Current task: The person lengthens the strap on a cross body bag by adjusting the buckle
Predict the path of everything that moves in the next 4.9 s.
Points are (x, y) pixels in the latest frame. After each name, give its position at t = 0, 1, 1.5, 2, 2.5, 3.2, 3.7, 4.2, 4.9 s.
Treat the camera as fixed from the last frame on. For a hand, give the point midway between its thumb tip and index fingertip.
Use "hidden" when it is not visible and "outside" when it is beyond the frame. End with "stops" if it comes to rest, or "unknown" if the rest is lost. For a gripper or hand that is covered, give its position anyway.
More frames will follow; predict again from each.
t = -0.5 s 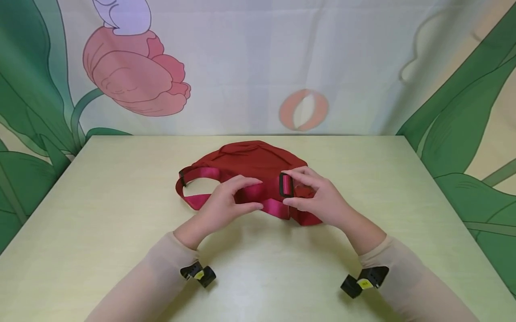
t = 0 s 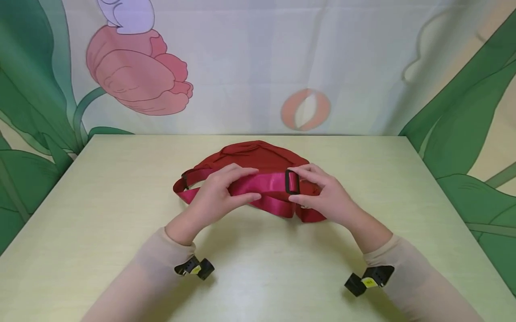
left hand: (260, 184) (277, 187) (278, 189) (281, 191) (279, 188) (280, 193) (270, 196) (280, 193) (270, 194)
right hand: (287, 182) (287, 185) (288, 185) (282, 188) (281, 190) (281, 192) (285, 189) (281, 192) (286, 188)

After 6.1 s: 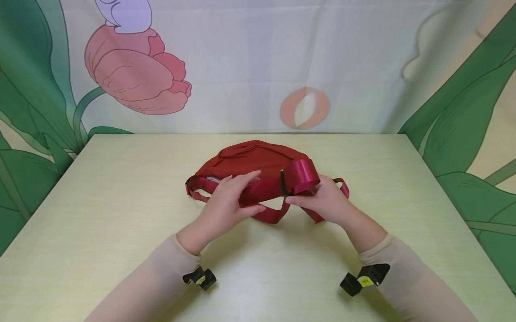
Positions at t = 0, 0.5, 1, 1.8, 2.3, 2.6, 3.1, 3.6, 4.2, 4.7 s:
left hand: (263, 188) (254, 188) (255, 187) (263, 184) (267, 184) (269, 184) (268, 185) (266, 181) (259, 178) (254, 175)
right hand: (285, 187) (288, 184) (287, 182) (280, 184) (276, 186) (272, 187) (270, 187) (272, 186) (278, 191) (283, 190)

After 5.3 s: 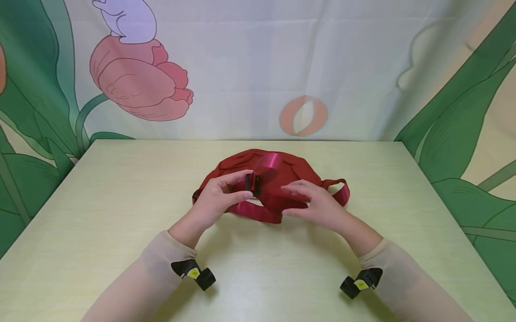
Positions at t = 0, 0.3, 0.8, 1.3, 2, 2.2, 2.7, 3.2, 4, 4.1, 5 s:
left hand: (254, 180) (258, 181) (256, 181) (250, 179) (247, 180) (246, 179) (245, 176) (256, 182) (254, 182) (253, 182) (261, 188)
right hand: (281, 197) (268, 198) (268, 200) (279, 198) (296, 193) (299, 193) (301, 196) (270, 193) (269, 192) (271, 193) (281, 193)

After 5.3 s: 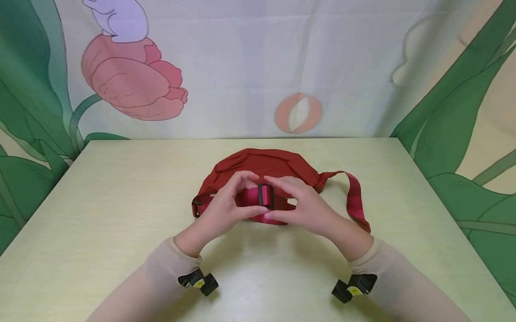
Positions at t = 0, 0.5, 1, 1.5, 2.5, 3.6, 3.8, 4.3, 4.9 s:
left hand: (263, 192) (245, 196) (233, 192) (253, 192) (258, 193) (260, 190) (252, 188) (252, 185) (246, 187)
right hand: (265, 195) (278, 186) (283, 184) (277, 184) (272, 187) (271, 187) (272, 187) (271, 186) (276, 181)

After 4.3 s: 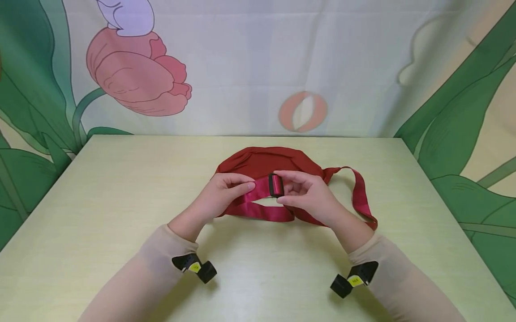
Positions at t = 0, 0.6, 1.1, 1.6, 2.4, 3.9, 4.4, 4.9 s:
right hand: (275, 184) (280, 179) (281, 175) (282, 175) (277, 178) (271, 179) (272, 176) (266, 178)

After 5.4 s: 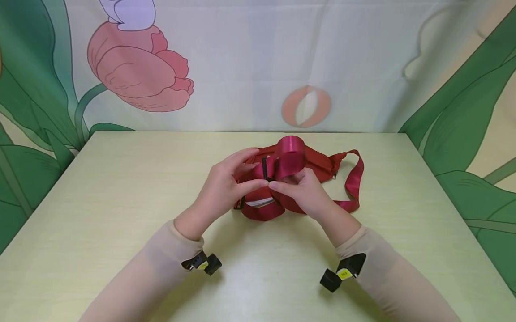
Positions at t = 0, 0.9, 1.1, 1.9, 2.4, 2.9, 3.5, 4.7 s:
left hand: (264, 167) (252, 165) (255, 168) (255, 178) (262, 181) (255, 176) (246, 173) (237, 169)
right hand: (270, 173) (270, 168) (268, 168) (268, 174) (263, 183) (260, 189) (266, 186) (285, 181)

